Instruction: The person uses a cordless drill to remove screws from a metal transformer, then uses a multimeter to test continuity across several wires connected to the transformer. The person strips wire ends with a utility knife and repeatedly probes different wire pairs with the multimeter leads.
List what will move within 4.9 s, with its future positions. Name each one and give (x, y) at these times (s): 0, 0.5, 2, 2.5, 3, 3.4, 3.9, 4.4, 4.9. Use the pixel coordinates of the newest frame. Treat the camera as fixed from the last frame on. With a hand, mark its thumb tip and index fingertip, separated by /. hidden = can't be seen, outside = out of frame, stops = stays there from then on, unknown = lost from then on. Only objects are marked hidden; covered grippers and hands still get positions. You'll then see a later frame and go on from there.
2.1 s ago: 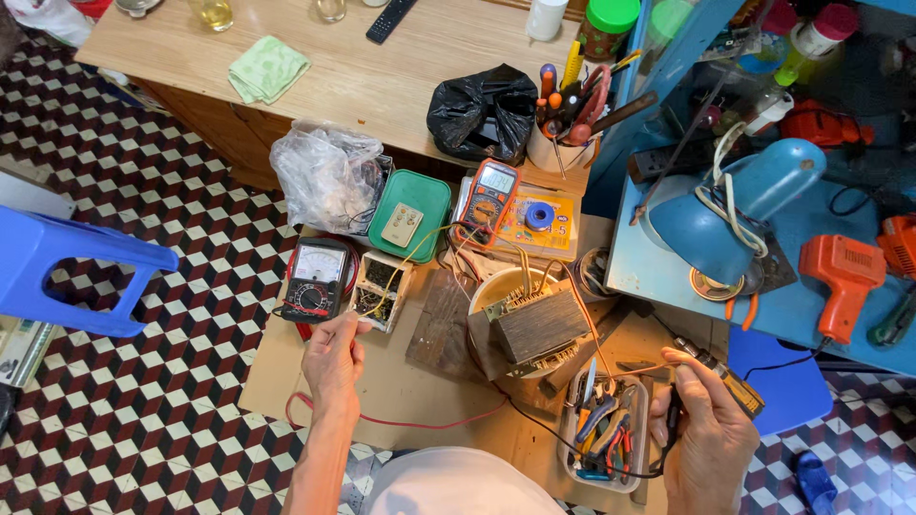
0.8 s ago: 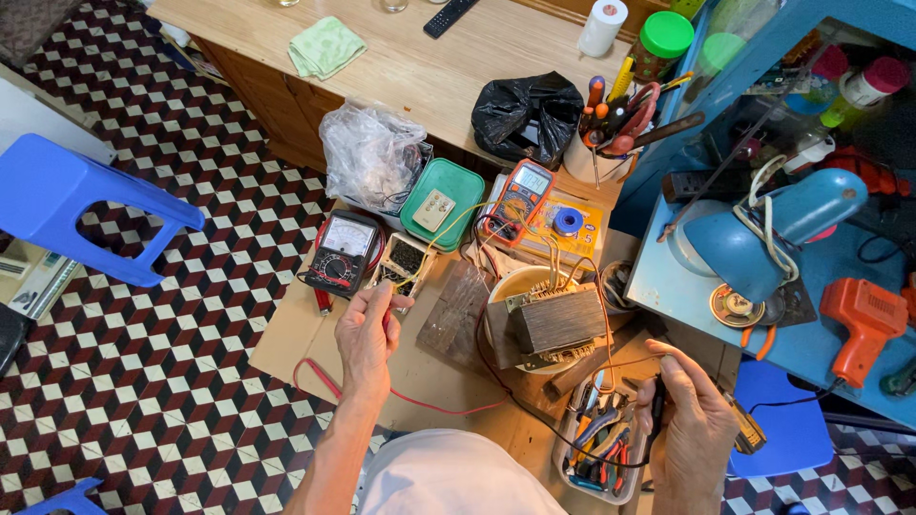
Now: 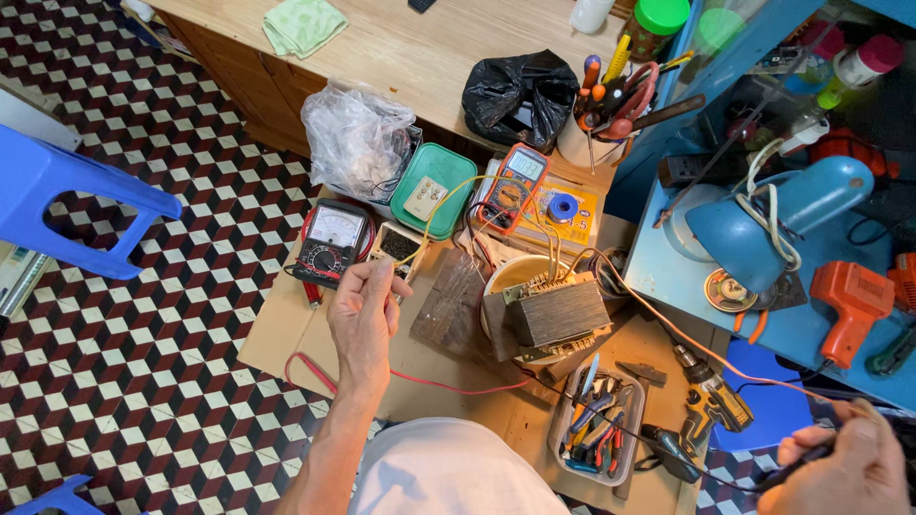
red multimeter probe: (389, 305) (382, 296) hidden hidden (392, 331) (368, 357) (423, 356) (415, 351) (406, 349)
black multimeter probe: (804, 459) (791, 495) (702, 382) (702, 419) (549, 402) (541, 363) (548, 366) (530, 359) (526, 358)
yellow transformer wire: (444, 202) (458, 213) (631, 289) (594, 305) (514, 308) (510, 283) (501, 307) stops
orange transformer wire: (684, 336) (585, 223) (585, 223) (585, 223) hidden hidden hidden hidden hidden
white transformer wire: (482, 249) (482, 249) (488, 244) (477, 252) (460, 284) (449, 296) (479, 305) (464, 311) (454, 313)
left hand: (382, 265)/(390, 279) (416, 277)/(421, 281) (489, 266)/(482, 280) (491, 276)/(493, 271) (426, 324)/(433, 306) (391, 307)/(416, 296) (446, 303)/(460, 285) (439, 299)/(450, 287) (428, 296)/(444, 292)
right hand: (865, 424)/(843, 404) (807, 406)/(806, 371) (690, 317)/(679, 314) (677, 354)/(661, 349) (509, 370)/(498, 334) (501, 329)/(491, 326) (511, 332)/(498, 330) (495, 330)/(482, 327) (488, 330)/(481, 309)

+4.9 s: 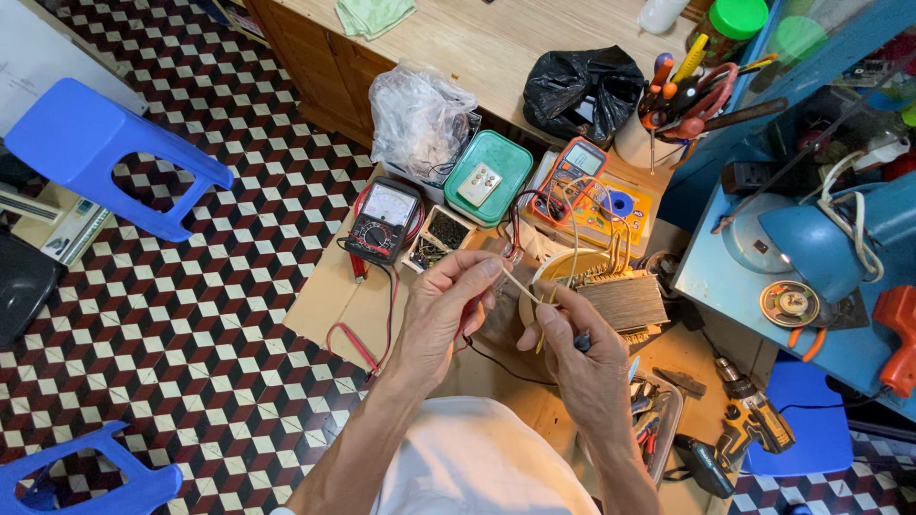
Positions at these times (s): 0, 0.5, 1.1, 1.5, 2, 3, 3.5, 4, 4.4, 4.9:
red multimeter probe: (464, 320) (493, 324) (525, 328) hidden hidden (503, 330) (500, 332) (499, 334) (468, 315) (433, 295)
black multimeter probe: (581, 342) (617, 353) (543, 438) (583, 370) (581, 361) (581, 362) (580, 358) (578, 357) (548, 383) (483, 340)
yellow transformer wire: (558, 286) (571, 319) (582, 317) (578, 319) (573, 318) (557, 314) (555, 313) (554, 314) (517, 278) (489, 264)
white transformer wire: (521, 286) (593, 268) (606, 284) (601, 287) (594, 281) (575, 268) (571, 267) (570, 270) (517, 240) (465, 200)
left hand: (491, 269)/(504, 268) (548, 323)/(554, 322) (568, 328)/(565, 327) (567, 332)/(565, 332) (562, 329)/(561, 331) (541, 320)/(541, 323) (538, 321)/(537, 323) (536, 324)/(536, 325) (496, 277)/(499, 277) (434, 242)/(446, 253)
right hand: (544, 311)/(537, 290) (597, 316)/(588, 299) (580, 405)/(559, 394) (635, 348)/(619, 315) (627, 334)/(607, 309) (598, 309)/(580, 295) (594, 308)/(578, 293) (592, 310)/(575, 295) (556, 321)/(533, 308) (640, 270)/(653, 260)

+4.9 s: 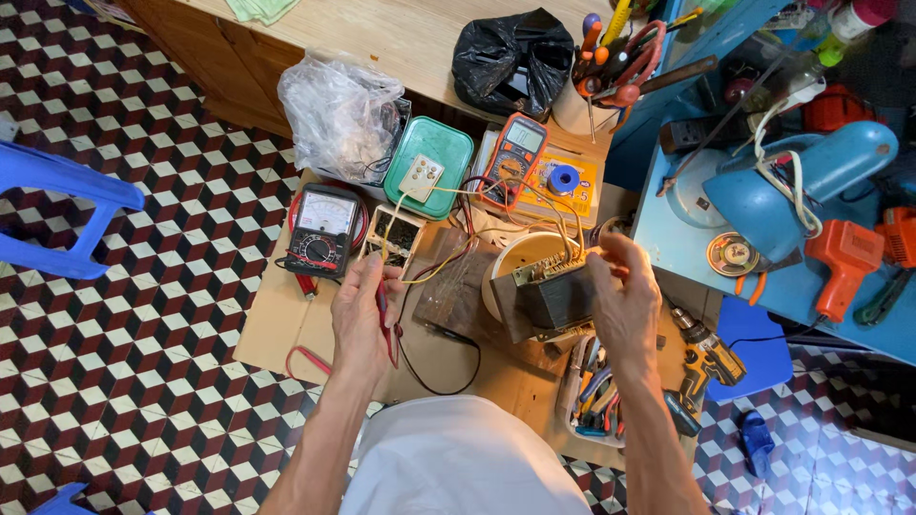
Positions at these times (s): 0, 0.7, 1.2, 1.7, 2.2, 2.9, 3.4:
red multimeter probe: (384, 312) (525, 261) (555, 247) (443, 252) (378, 289) (316, 316) (627, 439)
orange transformer wire: (601, 229) (589, 211) (609, 211) (659, 186) (665, 319) (690, 331) (697, 366)
white transformer wire: (399, 205) (499, 212) (541, 201) (472, 113) (318, 186) (298, 236) (689, 366)
left hand: (374, 257)/(389, 264) (555, 258)/(551, 245) (584, 247)/(584, 244) (453, 159)/(472, 164) (349, 193)/(358, 183) (274, 219)/(281, 202) (686, 441)/(716, 416)
right hand: (588, 254)/(600, 239) (590, 244)/(595, 242) (612, 238)/(619, 236) (711, 247)/(708, 234) (761, 380)/(765, 372) (800, 403)/(815, 405) (799, 420)/(798, 398)

